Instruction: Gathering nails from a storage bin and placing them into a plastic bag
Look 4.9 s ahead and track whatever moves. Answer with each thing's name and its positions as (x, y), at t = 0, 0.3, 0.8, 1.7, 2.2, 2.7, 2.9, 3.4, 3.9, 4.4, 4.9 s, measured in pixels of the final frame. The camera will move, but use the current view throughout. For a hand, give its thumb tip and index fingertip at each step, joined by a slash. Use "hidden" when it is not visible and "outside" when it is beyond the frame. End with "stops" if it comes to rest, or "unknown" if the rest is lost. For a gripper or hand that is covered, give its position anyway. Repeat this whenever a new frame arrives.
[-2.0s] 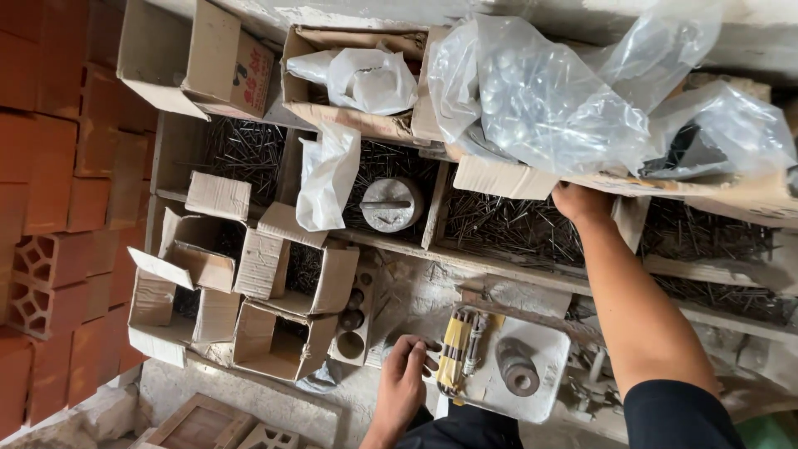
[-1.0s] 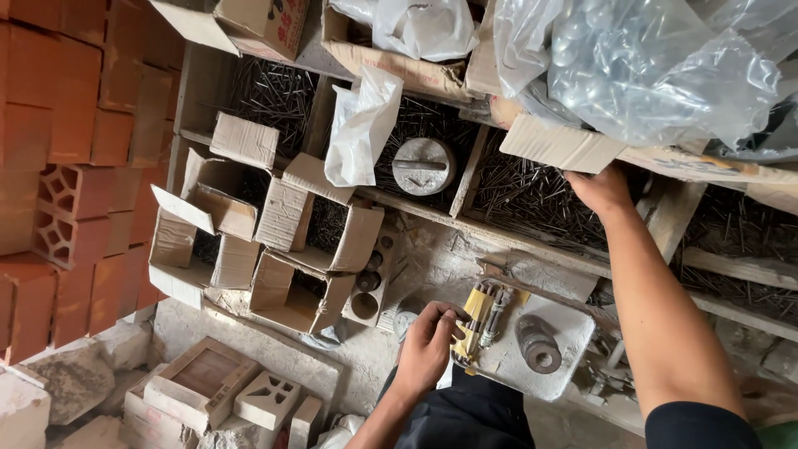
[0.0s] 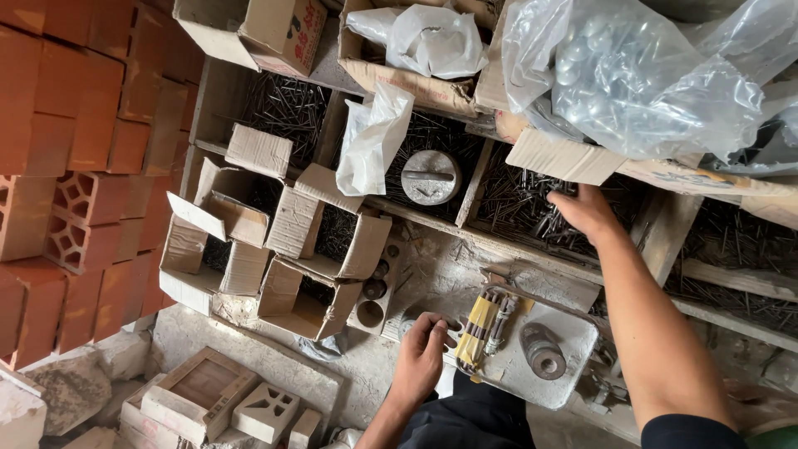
handful of steel nails: hidden hidden hidden hidden hidden hidden hidden hidden (548, 214) (558, 207) (577, 212)
left hand: (441, 323)/(454, 331) (441, 323)/(454, 331) (430, 321)/(443, 327) (420, 323)/(436, 329) (423, 325)/(434, 331) (424, 324)/(436, 329) (427, 323)/(440, 329) (430, 323)/(443, 329) (432, 325)/(443, 332) (434, 330)/(447, 337) (429, 341)/(443, 349)
right hand: (546, 196)/(581, 172) (533, 190)/(572, 182) (548, 191)/(567, 185) (587, 191)/(603, 182) (546, 211)/(577, 186) (539, 220)/(575, 189) (535, 238)/(572, 192) (525, 229)/(569, 191) (537, 231)/(564, 193) (551, 227)/(573, 192) (574, 237)/(593, 189)

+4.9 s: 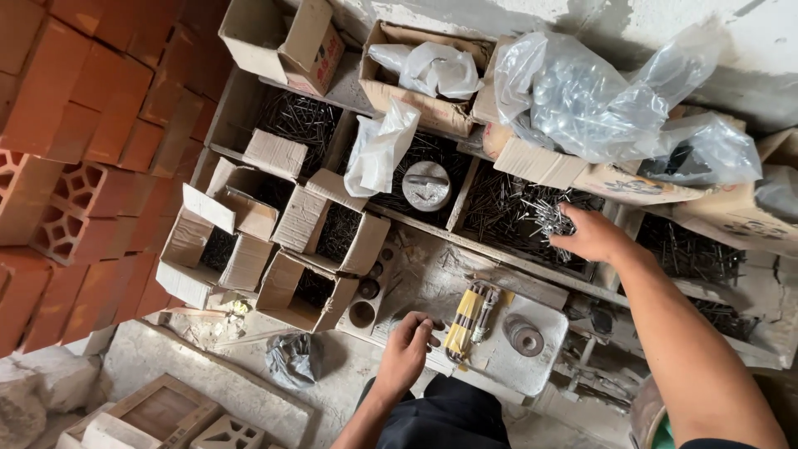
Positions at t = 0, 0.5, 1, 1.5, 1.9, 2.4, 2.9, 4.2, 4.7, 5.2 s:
green plastic bag: (665, 432) (665, 432) (665, 432) (665, 432) (665, 432) outside outside outside stops
handful of steel nails: (550, 220) (583, 227) (577, 230) (723, 293) outside outside outside outside outside outside
left hand: (428, 321)/(439, 329) (414, 331)/(427, 336) (385, 345)/(397, 351) (406, 352)/(417, 362) (530, 445)/outside outside outside/(676, 406) outside outside outside
right hand: (548, 239)/(562, 202) (576, 240)/(592, 193) (569, 240)/(598, 207) (706, 292)/(743, 272) outside outside outside/(709, 446) outside/(708, 429) outside outside/(692, 442)

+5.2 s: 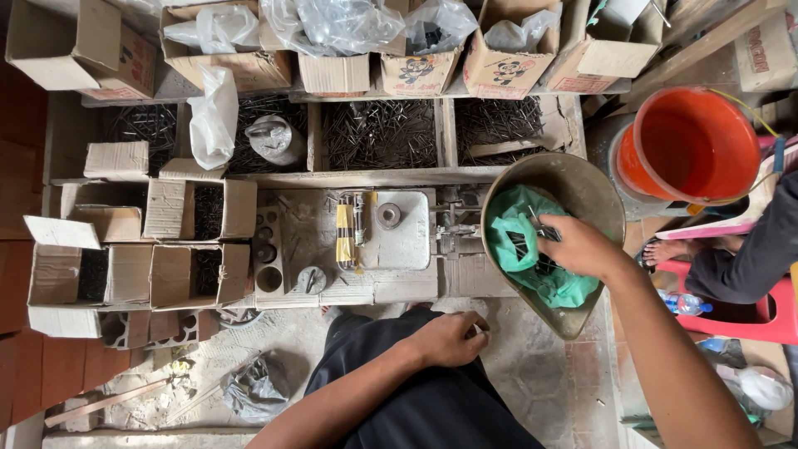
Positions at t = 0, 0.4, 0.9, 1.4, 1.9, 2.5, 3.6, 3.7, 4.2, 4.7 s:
green plastic bag: (536, 247) (536, 247) (536, 248) (555, 238) (530, 243) (566, 248) stops
small round metal scale weight: (266, 252) (266, 252) (266, 252) (266, 252) (266, 252) (266, 252) (349, 254) (368, 251) (382, 248) (384, 248)
left hand: (485, 338)/(486, 332) (488, 329)/(488, 321) (490, 325)/(489, 317) (529, 254)/(519, 247) (484, 257)/(480, 244) (288, 279)/(284, 270) (362, 262)/(338, 256) (378, 260)/(356, 253) (395, 255)/(373, 246) (396, 257)/(374, 249)
right hand: (527, 239)/(522, 229) (533, 241)/(524, 235) (561, 253)/(550, 236) (619, 236)/(617, 235) (599, 225)/(595, 215) (381, 293)/(378, 286) (390, 299)/(390, 289) (401, 297)/(400, 286) (398, 301)/(399, 290) (368, 303)/(373, 292)

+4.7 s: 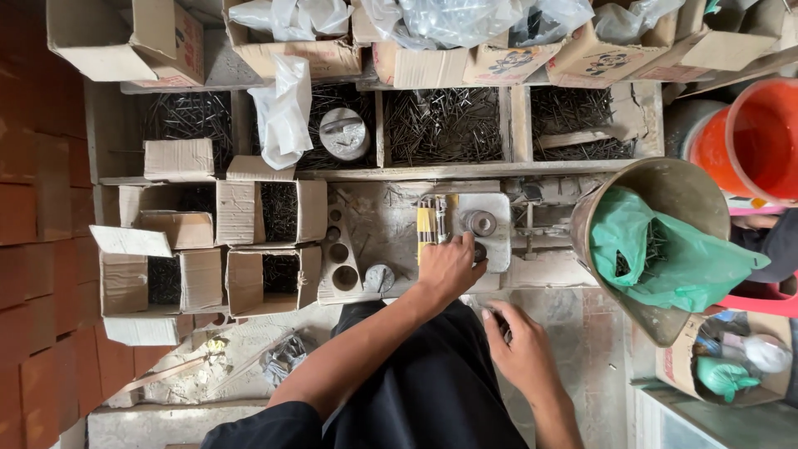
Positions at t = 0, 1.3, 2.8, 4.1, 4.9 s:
handful of steel nails: hidden hidden (479, 153) (480, 130) (482, 113)
left hand: (490, 262)/(465, 252) (456, 236)/(442, 232) (441, 223)/(434, 224) (438, 231)/(432, 232) (441, 246)/(436, 246)
right hand: (486, 318)/(486, 305) (506, 157)/(473, 140) (485, 167)/(470, 148) (482, 144)/(486, 139) (477, 120)/(485, 120)

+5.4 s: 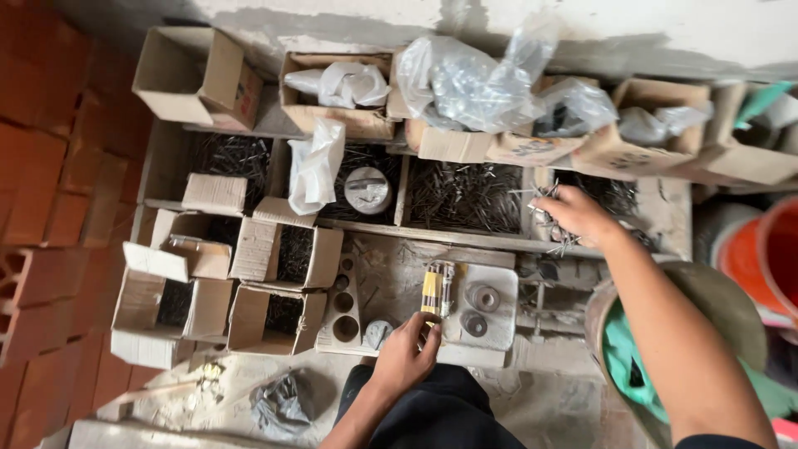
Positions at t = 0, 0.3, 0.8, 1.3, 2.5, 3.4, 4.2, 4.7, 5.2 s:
green plastic bag: (636, 364) (636, 364) (636, 364) (663, 362) (675, 352) stops
handful of steel nails: (551, 215) (688, 274) (716, 364) (663, 357) hidden hidden hidden hidden hidden
left hand: (438, 330)/(437, 325) (463, 350)/(462, 349) (631, 423)/(608, 380) (633, 397)/(609, 368) outside/(507, 444) (466, 329)/(460, 328) (424, 272)/(433, 277) (421, 275)/(429, 279) (420, 277)/(426, 283)
right hand: (533, 201)/(535, 198) (670, 240)/(680, 255) (720, 356)/(727, 367) (658, 353)/(669, 349) (761, 346)/(763, 337) (478, 162)/(483, 172) (480, 205)/(488, 208) (474, 210)/(485, 209) (473, 213)/(486, 206)

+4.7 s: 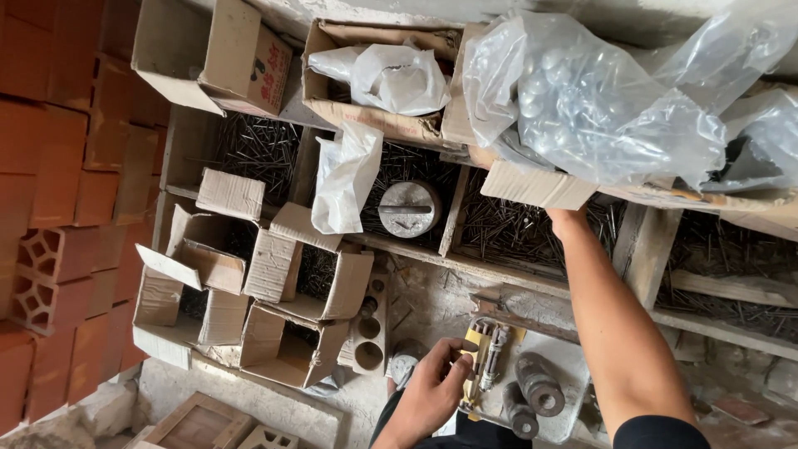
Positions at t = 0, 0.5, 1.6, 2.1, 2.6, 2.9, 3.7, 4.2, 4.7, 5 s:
handful of steel nails: hidden hidden (562, 226) (593, 241) (632, 269) (791, 395) outside outside outside outside
left hand: (464, 355)/(475, 356) (462, 364)/(470, 364) (456, 380)/(469, 380) (460, 395)/(471, 389) (427, 429)/(442, 424) outside outside outside outside outside
right hand: (549, 237)/(564, 234) (547, 243)/(566, 232) (567, 211)/(584, 194) (603, 236)/(608, 225) (646, 250)/(654, 242) outside outside outside outside outside

